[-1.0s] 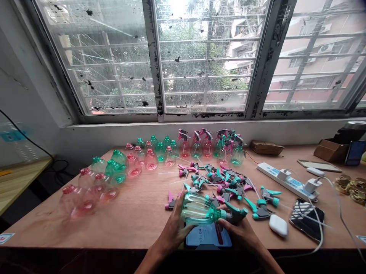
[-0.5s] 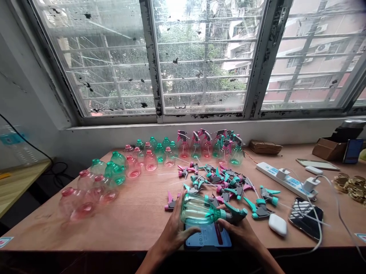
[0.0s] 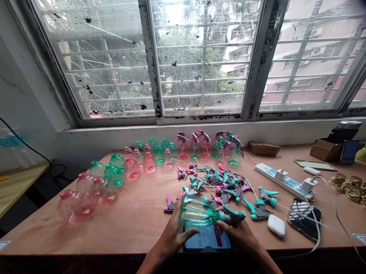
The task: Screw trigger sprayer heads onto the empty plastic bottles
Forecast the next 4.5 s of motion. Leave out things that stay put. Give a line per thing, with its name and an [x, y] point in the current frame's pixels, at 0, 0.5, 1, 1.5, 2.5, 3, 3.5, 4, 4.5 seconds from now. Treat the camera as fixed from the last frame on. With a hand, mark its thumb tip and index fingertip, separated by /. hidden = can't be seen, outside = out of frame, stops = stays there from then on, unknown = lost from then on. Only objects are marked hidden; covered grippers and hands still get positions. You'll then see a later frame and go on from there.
teal and gray sprayer head: [232, 218] [231, 216] [230, 217] [230, 225] [234, 217] stops
left hand: [198, 231]/[183, 193] [198, 230]/[182, 192] [196, 225]/[184, 192] [195, 222]/[190, 199] [198, 227]/[185, 193] [195, 222]/[184, 192] [195, 223]/[183, 192] [196, 224]/[183, 192] [194, 221]/[184, 192]

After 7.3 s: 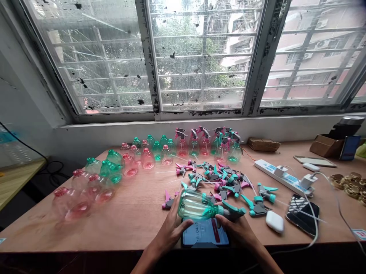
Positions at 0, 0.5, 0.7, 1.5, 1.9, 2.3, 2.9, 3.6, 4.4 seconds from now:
green plastic bottle: [197, 205] [199, 203] [201, 203] [203, 202] [198, 203] [197, 204] [198, 203] [197, 214] [209, 151]
teal and gray sprayer head: [232, 212] [235, 208] [238, 207] [238, 209] [235, 215] [233, 219] [235, 218] [234, 222] [224, 136]
left hand: [193, 220]/[182, 189] [188, 214]/[183, 190] [190, 217]/[187, 194] [184, 211]/[188, 204] [185, 211]/[185, 200] [190, 218]/[186, 199] [189, 217]/[185, 199] [195, 236]/[188, 205] [194, 223]/[188, 195]
right hand: [217, 214]/[215, 207] [220, 210]/[218, 205] [223, 207]/[223, 208] [224, 207]/[221, 220] [218, 215]/[218, 219] [217, 215]/[216, 214] [216, 215]/[215, 213] [218, 218]/[213, 213] [217, 144]/[222, 145]

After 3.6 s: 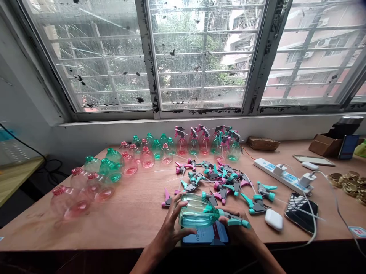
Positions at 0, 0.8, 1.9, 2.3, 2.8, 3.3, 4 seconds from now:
green plastic bottle: [197, 213] [210, 150] stops
teal and gray sprayer head: [234, 221] [224, 135] [210, 137] stops
pink plastic bottle: [100, 188] [100, 188] [100, 188] [101, 188] [133, 194] [162, 207] [168, 202]
left hand: [195, 235]/[188, 204] [194, 222]/[188, 194] [177, 207]/[178, 195] [112, 172]/[99, 166] [142, 184]/[133, 175] [169, 206]/[164, 192] [176, 209]/[167, 188]
right hand: [218, 217]/[212, 212] [218, 143]/[222, 144] [209, 147]/[216, 135] [244, 192]/[246, 177] [243, 221]/[238, 221] [237, 218]/[234, 212] [220, 200]/[220, 190]

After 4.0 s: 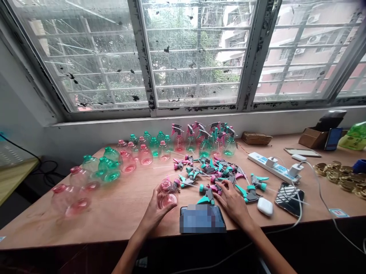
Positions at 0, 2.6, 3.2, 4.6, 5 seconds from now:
pink plastic bottle: [167, 195] [180, 197] [176, 189] [189, 196] [188, 195]
pink and gray sprayer head: [219, 186] [235, 190] [222, 188] [224, 198] [220, 197]
left hand: [174, 201]/[166, 183] [180, 209]/[174, 185] [173, 195]/[164, 181] [183, 204]/[180, 184] [181, 201]/[179, 183]
right hand: [216, 191]/[215, 183] [238, 183]/[235, 178] [218, 191]/[216, 192] [214, 202]/[211, 195] [210, 201]/[207, 195]

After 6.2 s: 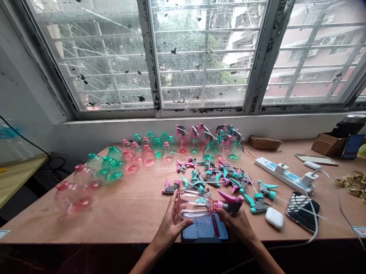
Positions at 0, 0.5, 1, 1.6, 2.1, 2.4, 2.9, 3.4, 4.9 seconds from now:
left hand: [191, 219]/[178, 188] [191, 218]/[178, 187] [190, 220]/[179, 188] [195, 225]/[183, 188] stops

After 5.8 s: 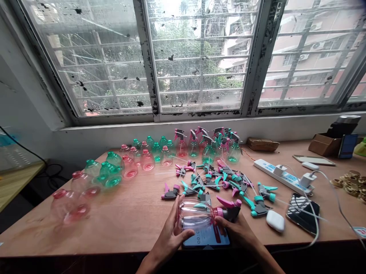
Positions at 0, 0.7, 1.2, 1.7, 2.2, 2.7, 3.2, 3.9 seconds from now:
right hand: [215, 216]/[217, 219] [218, 214]/[217, 209] [219, 214]/[217, 208] [220, 212]/[220, 209] [217, 216]/[218, 217] [218, 214]/[218, 209] [215, 216]/[217, 219] [216, 215]/[217, 214]

